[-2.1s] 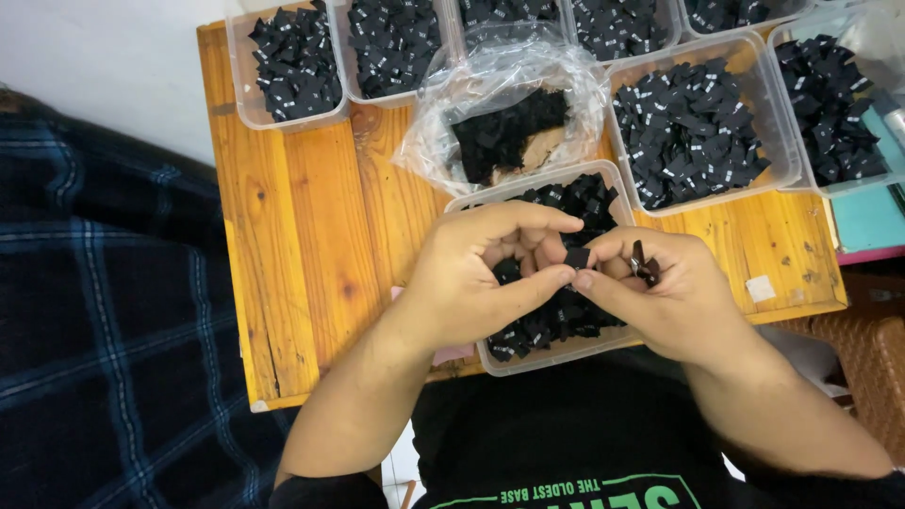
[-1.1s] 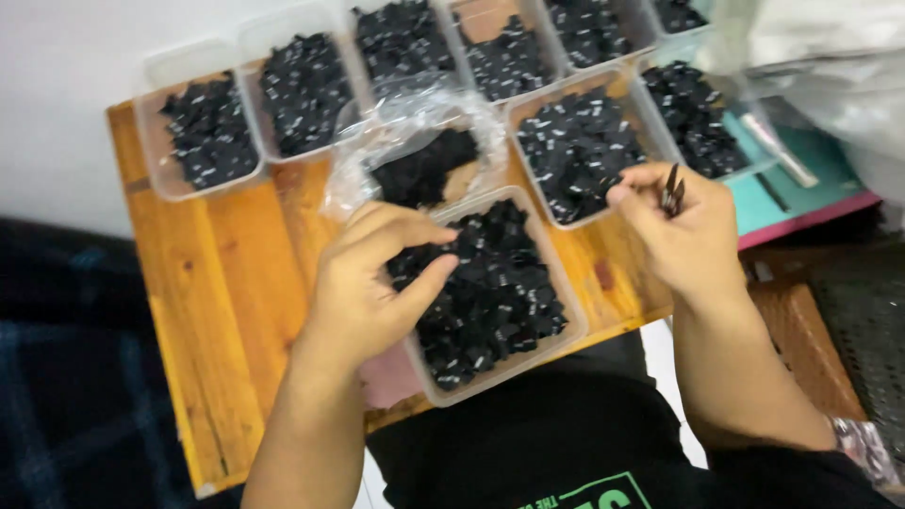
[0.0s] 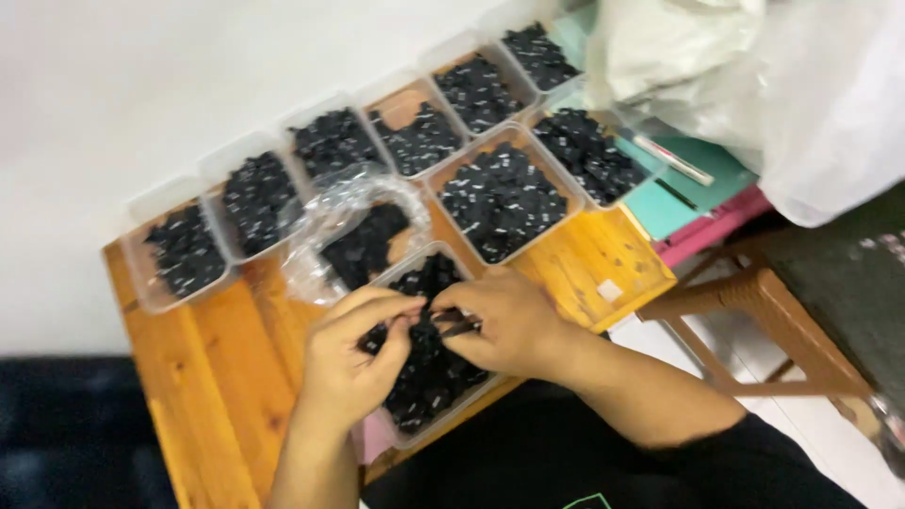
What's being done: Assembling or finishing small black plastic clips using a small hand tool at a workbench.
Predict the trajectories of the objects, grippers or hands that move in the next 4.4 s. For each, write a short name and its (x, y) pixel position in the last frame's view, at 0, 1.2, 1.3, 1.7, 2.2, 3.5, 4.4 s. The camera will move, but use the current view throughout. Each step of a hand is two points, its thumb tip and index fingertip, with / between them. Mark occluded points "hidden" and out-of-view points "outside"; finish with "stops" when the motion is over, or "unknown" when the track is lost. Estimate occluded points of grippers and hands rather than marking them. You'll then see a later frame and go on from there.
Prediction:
small black thread snips: (458, 324) (433, 321) (433, 321) (434, 324) (463, 307) (519, 242) (602, 201)
small black label: hidden (412, 329) (413, 329) (412, 331) (417, 318) (480, 237) hidden
left hand: (410, 314)/(428, 305) (407, 338)/(413, 328) (404, 340)/(411, 330) (404, 342)/(410, 331) (407, 339)/(399, 304) (406, 315)/(396, 294) (373, 329)/(386, 325)
right hand: (435, 325)/(431, 312) (437, 333)/(426, 313) (437, 333)/(428, 313) (435, 338)/(424, 317) (427, 317)/(422, 309) (488, 245)/(481, 239) (576, 188)/(562, 174)

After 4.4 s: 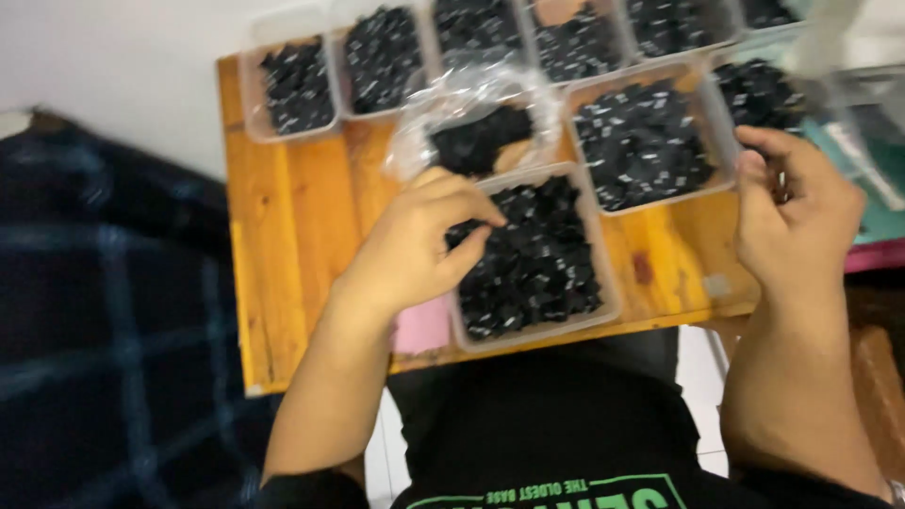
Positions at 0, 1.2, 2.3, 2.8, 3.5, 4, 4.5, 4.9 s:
small black thread snips: (779, 184) (573, 242) (622, 222) (708, 157) outside (711, 68) (583, 248) (560, 258)
small black label: hidden hidden (536, 229) (632, 144) hidden hidden hidden hidden
left hand: (484, 226)/(499, 228) (480, 269)/(479, 287) (490, 216)/(487, 210) (492, 197)/(494, 189) (497, 220)/(499, 214) (466, 224)/(489, 228) (466, 218)/(481, 219) (460, 209)/(474, 213)
right hand: (754, 157)/(745, 135) (532, 236)/(519, 228) (563, 227)/(561, 226) (642, 141)/(646, 134) (810, 0)/(799, 15) (663, 70)/(664, 25) (577, 255)/(555, 237) (578, 259)/(559, 245)

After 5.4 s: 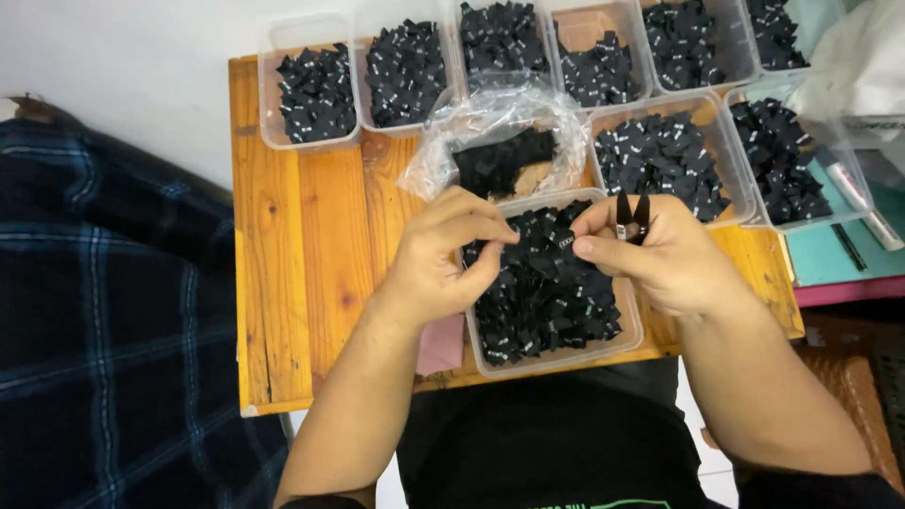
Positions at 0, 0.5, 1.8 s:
small black thread snips: (632, 222) (609, 218) (638, 214)
small black label: (563, 242) (545, 231) (562, 220)
left hand: (505, 240)/(514, 244) (538, 228)/(537, 226) (531, 192)/(534, 188)
right hand: (575, 244)/(572, 236) (552, 246)/(551, 235) (572, 228)/(570, 229)

